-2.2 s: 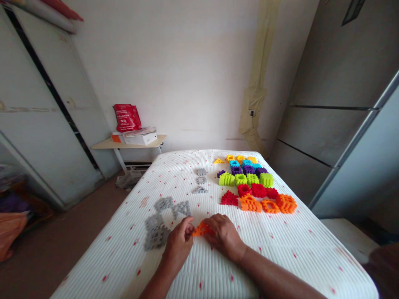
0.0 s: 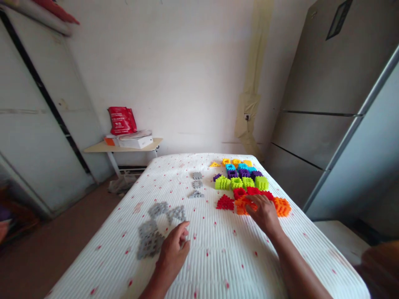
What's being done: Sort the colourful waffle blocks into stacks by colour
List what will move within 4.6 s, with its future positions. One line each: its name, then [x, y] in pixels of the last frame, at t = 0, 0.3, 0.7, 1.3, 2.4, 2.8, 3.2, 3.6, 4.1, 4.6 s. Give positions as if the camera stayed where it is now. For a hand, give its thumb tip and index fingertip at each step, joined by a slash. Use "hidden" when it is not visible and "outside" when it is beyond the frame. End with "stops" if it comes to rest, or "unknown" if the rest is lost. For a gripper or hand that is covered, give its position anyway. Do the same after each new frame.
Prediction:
grey waffle block: [161, 207] [161, 207] [161, 207] [161, 207] [161, 207] [163, 204] [161, 203] [161, 202] [175, 196] [195, 183]
grey waffle block: [154, 211] [154, 211] [154, 211] [154, 211] [154, 211] hidden hidden hidden hidden [162, 205]
grey perforated square waffle block: [152, 243] [152, 243] [154, 241] [174, 226] [171, 235] stops
left hand: [183, 242]/[188, 225] [183, 241]/[189, 228] [158, 243]/[155, 228] [177, 227]/[172, 210] [160, 199]/[162, 197] [163, 208]/[163, 202] [161, 205]/[161, 205] [164, 197]/[162, 200] [174, 199]/[172, 195] [159, 206]/[159, 202]
right hand: [248, 204]/[245, 198] [247, 203]/[247, 197] [232, 224]/[227, 222] [222, 235]/[222, 240] [196, 214]/[194, 219] [195, 216]/[197, 222] [196, 216]/[197, 222] [195, 207]/[193, 206] [177, 206]/[180, 199] [200, 187]/[198, 181]

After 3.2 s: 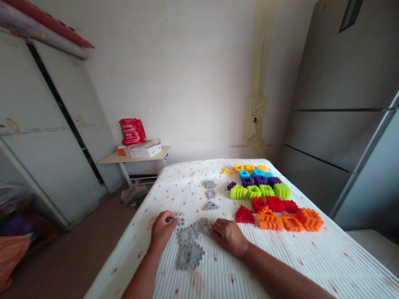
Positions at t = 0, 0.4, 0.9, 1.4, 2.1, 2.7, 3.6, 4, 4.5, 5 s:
grey waffle block: [178, 218] [179, 218] [192, 210] [210, 194] [210, 194] [208, 194] [208, 194] hidden hidden hidden
grey waffle block: hidden hidden hidden [178, 219] [179, 218] [178, 220] [187, 215] [210, 194] stops
left hand: [177, 219]/[176, 218] [179, 211]/[177, 214] [191, 213]/[187, 208] [175, 219]/[174, 215] [178, 221]/[177, 219] [175, 221]/[176, 217] [183, 215]/[182, 218] [184, 219]/[183, 220] [184, 231]/[186, 226] [180, 234]/[184, 231]
right hand: [215, 231]/[216, 237] [213, 220]/[210, 219] [194, 220]/[196, 212] [215, 197]/[212, 190] [217, 196]/[211, 191] [213, 197]/[208, 194] [189, 224]/[186, 209] [211, 198]/[209, 190] [214, 196]/[210, 193] [211, 195]/[210, 193]

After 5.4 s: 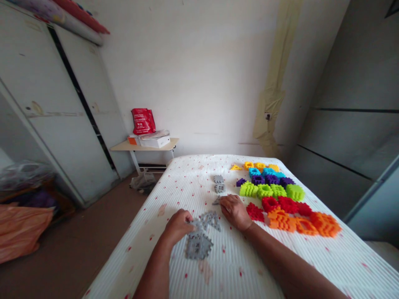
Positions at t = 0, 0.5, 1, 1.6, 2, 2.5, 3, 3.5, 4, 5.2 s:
grey waffle block: [196, 225] [194, 215] [210, 205] [219, 186] stops
grey triangular waffle block: [205, 219] [205, 219] [205, 219] [205, 219] [205, 218] [205, 217] [207, 219] [222, 197] [220, 198] [219, 200]
left hand: [191, 229]/[191, 223] [191, 215]/[188, 216] [198, 211]/[196, 211] [202, 225]/[204, 214] [202, 227]/[204, 217] [202, 222]/[204, 215] [203, 220]/[202, 207] [200, 213]/[199, 205] [200, 214]/[200, 207] [209, 222]/[209, 217]
right hand: [223, 205]/[220, 208] [212, 218]/[210, 212] [212, 211]/[208, 197] [222, 189]/[219, 184] [223, 191]/[219, 186] [221, 207]/[214, 206] [212, 223]/[207, 218] [226, 201]/[223, 196] [224, 201]/[222, 197] [223, 202]/[221, 197]

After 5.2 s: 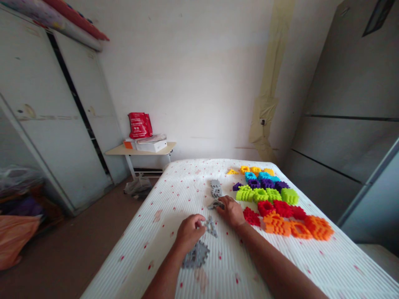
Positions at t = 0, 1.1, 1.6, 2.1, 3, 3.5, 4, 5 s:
grey triangular waffle block: [211, 226] [209, 223] [205, 221] [203, 222] [215, 204] stops
grey perforated square waffle block: [196, 255] [196, 255] [196, 255] [196, 255] [196, 255] [196, 255] [204, 256] [200, 222]
left hand: [205, 228]/[205, 222] [207, 232]/[207, 223] [197, 229]/[204, 216] [199, 227]/[203, 213] [196, 219]/[198, 213] [197, 221]/[198, 215] [199, 275]/[206, 247] [194, 228]/[195, 209]
right hand: [219, 207]/[218, 202] [217, 210]/[213, 210] [212, 220]/[210, 223] [210, 225]/[206, 224] [219, 206]/[217, 206] [218, 206]/[216, 205] [216, 207]/[215, 210] [214, 211]/[212, 213]

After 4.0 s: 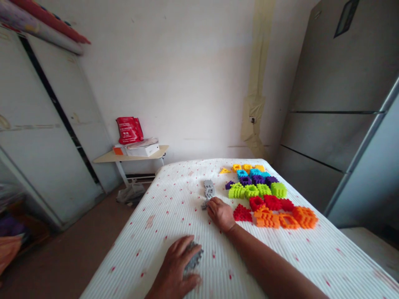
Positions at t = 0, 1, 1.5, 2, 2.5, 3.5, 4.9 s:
grey perforated square waffle block: [193, 256] [190, 223] [186, 226] [189, 225] [191, 226] [209, 192] [208, 190]
left hand: [194, 276]/[200, 247] [188, 229]/[188, 211] [182, 235]/[183, 217] [182, 235]/[183, 214] [186, 235]/[186, 214] [184, 231]/[181, 213] [196, 225]/[190, 213]
right hand: [209, 207]/[207, 210] [207, 211]/[205, 213] [208, 212]/[207, 215] [200, 226]/[196, 216] [196, 236]/[193, 222] [211, 194]/[210, 191] [210, 195]/[207, 190]

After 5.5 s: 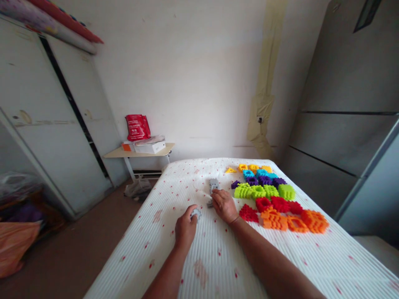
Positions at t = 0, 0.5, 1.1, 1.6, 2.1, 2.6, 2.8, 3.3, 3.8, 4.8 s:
grey solid square waffle block: [196, 213] [192, 211] [193, 218] [196, 218] [215, 176] [212, 180] stops
left hand: [194, 216]/[196, 208] [190, 216]/[190, 210] [191, 221]/[192, 216] [195, 217]/[191, 209] [192, 213]/[188, 206] [193, 214]/[189, 207] [193, 214]/[189, 207] [190, 212]/[186, 207] [187, 212]/[182, 208] [187, 213]/[182, 209]
right hand: [214, 200]/[209, 198] [213, 202]/[208, 200] [202, 221]/[200, 221] [199, 227]/[197, 215] [218, 180]/[215, 175] [212, 179]/[213, 177] [212, 180]/[213, 177] [198, 199]/[195, 196] [233, 275]/[237, 279] [228, 279]/[232, 278]

